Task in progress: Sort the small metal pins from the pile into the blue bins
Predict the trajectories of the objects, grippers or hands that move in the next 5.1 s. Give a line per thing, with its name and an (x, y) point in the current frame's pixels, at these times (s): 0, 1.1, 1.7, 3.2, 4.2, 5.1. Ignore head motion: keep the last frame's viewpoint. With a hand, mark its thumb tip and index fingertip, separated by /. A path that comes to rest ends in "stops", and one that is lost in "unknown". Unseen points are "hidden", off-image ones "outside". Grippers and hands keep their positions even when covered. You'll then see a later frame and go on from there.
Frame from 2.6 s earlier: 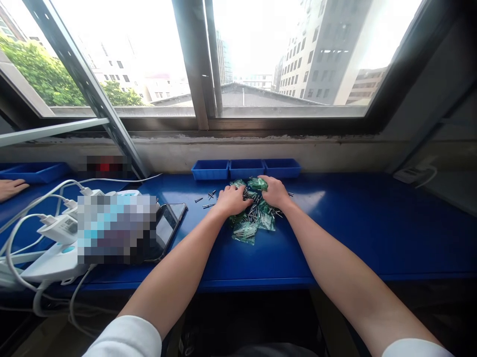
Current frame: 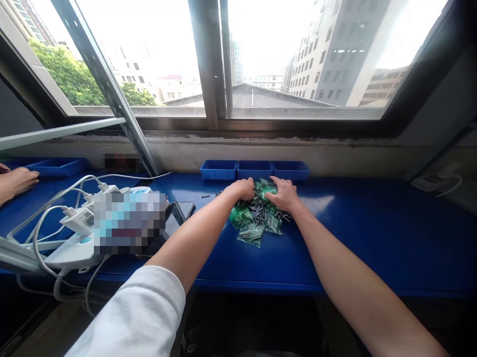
pile of metal pins and green bags: (258, 213) (255, 212) (256, 197) (255, 200) (254, 204) (254, 205)
left hand: (252, 196)/(251, 184) (256, 227)/(256, 205) (254, 206)/(252, 194) (256, 200)/(248, 189) (248, 190)/(250, 192) (253, 193)/(246, 185)
right hand: (266, 193)/(270, 177) (259, 204)/(260, 181) (260, 212)/(261, 186) (261, 205)/(259, 180) (260, 198)/(257, 186) (263, 189)/(265, 184)

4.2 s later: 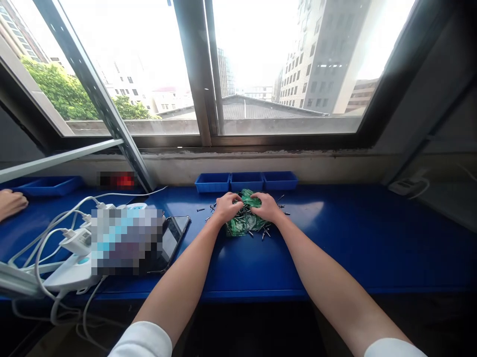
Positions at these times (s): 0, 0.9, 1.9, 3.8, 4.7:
left hand: (241, 202)/(243, 204) (246, 205)/(240, 196) (249, 197)/(247, 192) (230, 182)/(219, 172) (248, 193)/(248, 204)
right hand: (252, 209)/(250, 198) (255, 200)/(257, 195) (252, 199)/(253, 192) (252, 199)/(253, 187) (246, 202)/(245, 204)

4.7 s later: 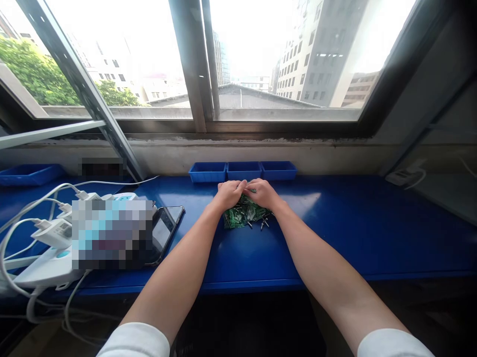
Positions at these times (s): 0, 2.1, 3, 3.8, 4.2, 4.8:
small green plastic bag: hidden hidden (242, 187) (242, 182) (243, 179) (219, 175)
left hand: (246, 182)/(245, 193) (222, 175)/(212, 164) (240, 184)/(242, 187) (242, 184)/(242, 181) (241, 182)/(240, 176) (216, 172)/(216, 172)
right hand: (243, 191)/(242, 194) (248, 187)/(248, 178) (239, 197)/(240, 194) (243, 185)/(242, 180) (244, 183)/(243, 183) (244, 184)/(244, 188)

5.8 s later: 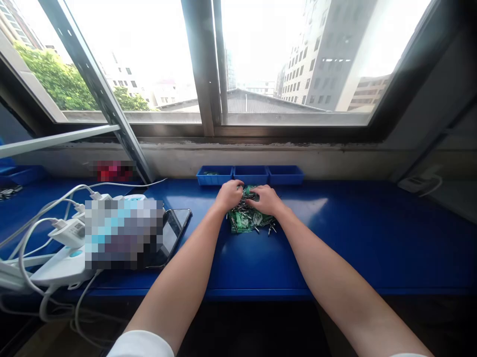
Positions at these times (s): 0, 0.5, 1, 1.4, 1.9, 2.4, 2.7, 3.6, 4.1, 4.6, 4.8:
small green plastic bag: hidden (247, 191) (251, 185) (254, 184) (252, 181) (225, 170) (209, 171) stops
left hand: (241, 187)/(245, 185) (241, 190)/(247, 189) (251, 185)/(251, 175) (255, 189)/(251, 183) (251, 185)/(249, 176) (225, 173)/(222, 167) (231, 176)/(220, 167) (228, 178)/(216, 172) (234, 181)/(231, 174) (237, 192)/(244, 188) (238, 191)/(244, 187)
right hand: (246, 200)/(249, 192) (247, 208)/(252, 199) (254, 183)/(251, 185) (251, 186)/(251, 184) (253, 184)/(256, 176) (252, 187)/(252, 186) (249, 193)/(250, 190) (248, 198)/(249, 192) (244, 204)/(248, 193) (246, 204)/(249, 190) (255, 195)/(255, 185)

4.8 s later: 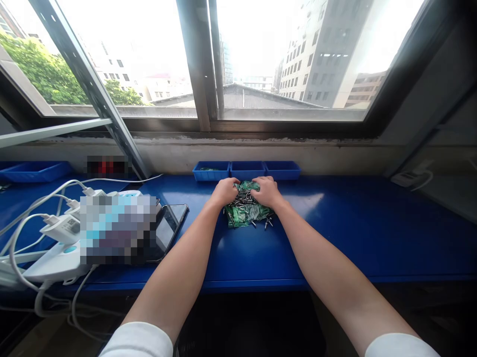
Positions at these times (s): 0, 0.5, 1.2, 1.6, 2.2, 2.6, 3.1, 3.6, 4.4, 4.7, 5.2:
small green plastic bag: (253, 185) (251, 187) (248, 181) (247, 176) (240, 175) (220, 168) (214, 168) (208, 169) stops
small green plastic bag: hidden hidden hidden hidden hidden hidden hidden hidden (240, 185) (240, 181) (250, 179)
left hand: (235, 187)/(241, 182) (245, 190)/(249, 185) (246, 176)/(250, 173) (247, 180)/(247, 173) (237, 176)/(235, 170) (218, 168)/(215, 167) (225, 175)/(217, 162) (232, 183)/(231, 180) (237, 187)/(235, 187) (235, 178)/(234, 180) (244, 174)/(247, 175)
right hand: (251, 190)/(252, 181) (249, 192)/(254, 182) (251, 182)/(249, 181) (252, 178)/(251, 177) (252, 178)/(254, 173) (249, 184)/(248, 183) (247, 189)/(246, 187) (254, 188)/(253, 184) (250, 190)/(251, 184) (250, 190)/(251, 183) (249, 181)/(250, 179)

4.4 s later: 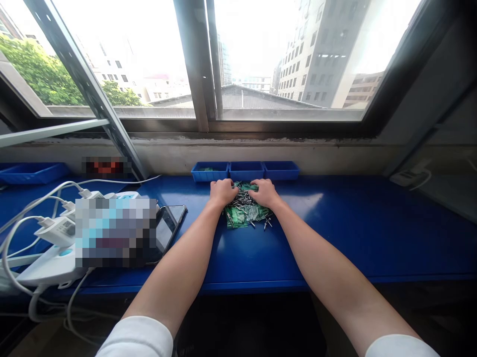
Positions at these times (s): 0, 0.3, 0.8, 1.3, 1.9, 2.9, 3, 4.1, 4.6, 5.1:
small green plastic bag: (238, 185) (239, 181) (249, 180) (251, 183) hidden hidden hidden hidden hidden hidden
left hand: (236, 187)/(234, 187) (234, 178)/(233, 181) (243, 174)/(246, 176) (247, 186)/(249, 178) (229, 179)/(230, 181) (211, 161)/(214, 162) (218, 184)/(218, 182) (247, 185)/(247, 185) (242, 185)/(242, 185) (239, 180)/(239, 185)
right hand: (249, 190)/(250, 184) (249, 190)/(250, 184) (248, 181)/(249, 179) (252, 181)/(251, 178) (252, 180)/(253, 174) (255, 184)/(258, 181) (256, 183)/(260, 182) (249, 186)/(246, 188) (249, 185)/(246, 187) (249, 184)/(244, 184)

